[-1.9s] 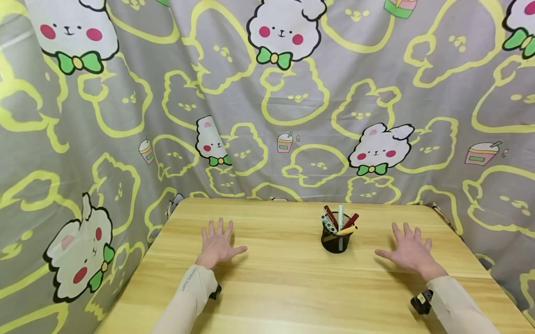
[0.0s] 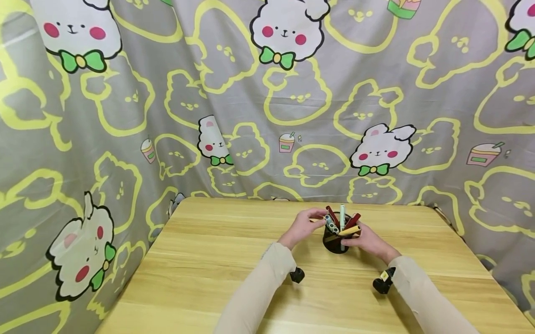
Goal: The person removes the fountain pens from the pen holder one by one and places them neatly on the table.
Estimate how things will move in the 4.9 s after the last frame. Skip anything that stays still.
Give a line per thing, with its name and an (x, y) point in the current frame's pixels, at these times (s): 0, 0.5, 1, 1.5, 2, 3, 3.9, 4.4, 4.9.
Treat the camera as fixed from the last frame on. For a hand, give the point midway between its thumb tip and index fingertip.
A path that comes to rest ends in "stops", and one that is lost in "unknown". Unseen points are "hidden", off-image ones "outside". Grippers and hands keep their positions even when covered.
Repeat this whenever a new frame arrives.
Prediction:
light blue fountain pen: (329, 222) (329, 223) (331, 223) (330, 219) (327, 216) (308, 207) (290, 223) (294, 237) (299, 247)
left hand: (329, 218) (331, 219) (331, 217) (330, 210) (324, 203) (301, 188) (282, 202) (289, 216) (297, 226)

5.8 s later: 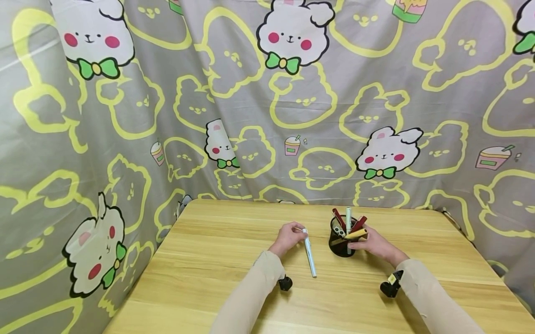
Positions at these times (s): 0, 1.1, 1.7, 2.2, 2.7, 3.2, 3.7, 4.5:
left hand: (308, 235) (308, 238) (308, 240) (308, 239) (307, 236) (314, 227) (332, 225) (341, 231)

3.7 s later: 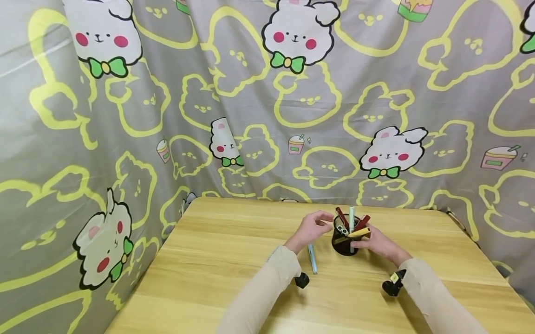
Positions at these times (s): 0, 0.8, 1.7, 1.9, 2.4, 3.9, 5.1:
pale green fountain pen: (341, 229) (342, 229) (343, 229) (343, 228) (343, 226) (332, 217) (297, 219)
left hand: (335, 223) (344, 229) (344, 227) (344, 226) (342, 222) (324, 206) (290, 202)

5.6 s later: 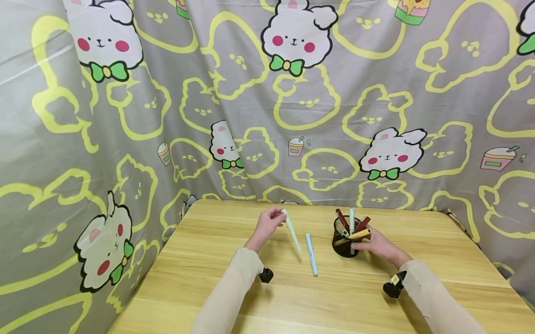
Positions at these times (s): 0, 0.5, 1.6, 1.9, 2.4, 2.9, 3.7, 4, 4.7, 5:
pale green fountain pen: (293, 232) (293, 243) (298, 253) (300, 255) (299, 255) (299, 256) (287, 254) (288, 256) (296, 256) (298, 256)
left hand: (286, 215) (289, 223) (296, 233) (298, 237) (300, 239) stops

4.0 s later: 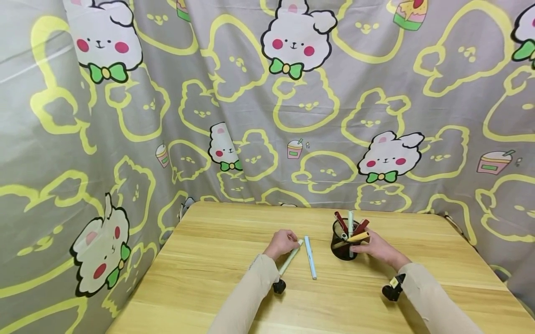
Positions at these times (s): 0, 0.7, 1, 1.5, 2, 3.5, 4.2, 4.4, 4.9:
pale green fountain pen: (290, 259) (298, 259) (299, 259) (302, 259) (298, 248) stops
left hand: (300, 246) (299, 242) (300, 243) (300, 243) (297, 234) (347, 236) (344, 232) (343, 230) (339, 221)

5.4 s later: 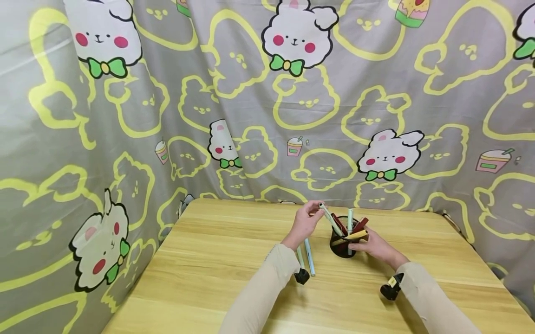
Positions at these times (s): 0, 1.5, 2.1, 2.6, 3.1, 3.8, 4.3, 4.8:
pale green fountain pen: (332, 221) (288, 228) (278, 238) (279, 243) (282, 247) (286, 252) stops
left hand: (328, 208) (282, 211) (277, 217) (277, 223) (279, 229) (284, 234) (287, 238) (288, 238)

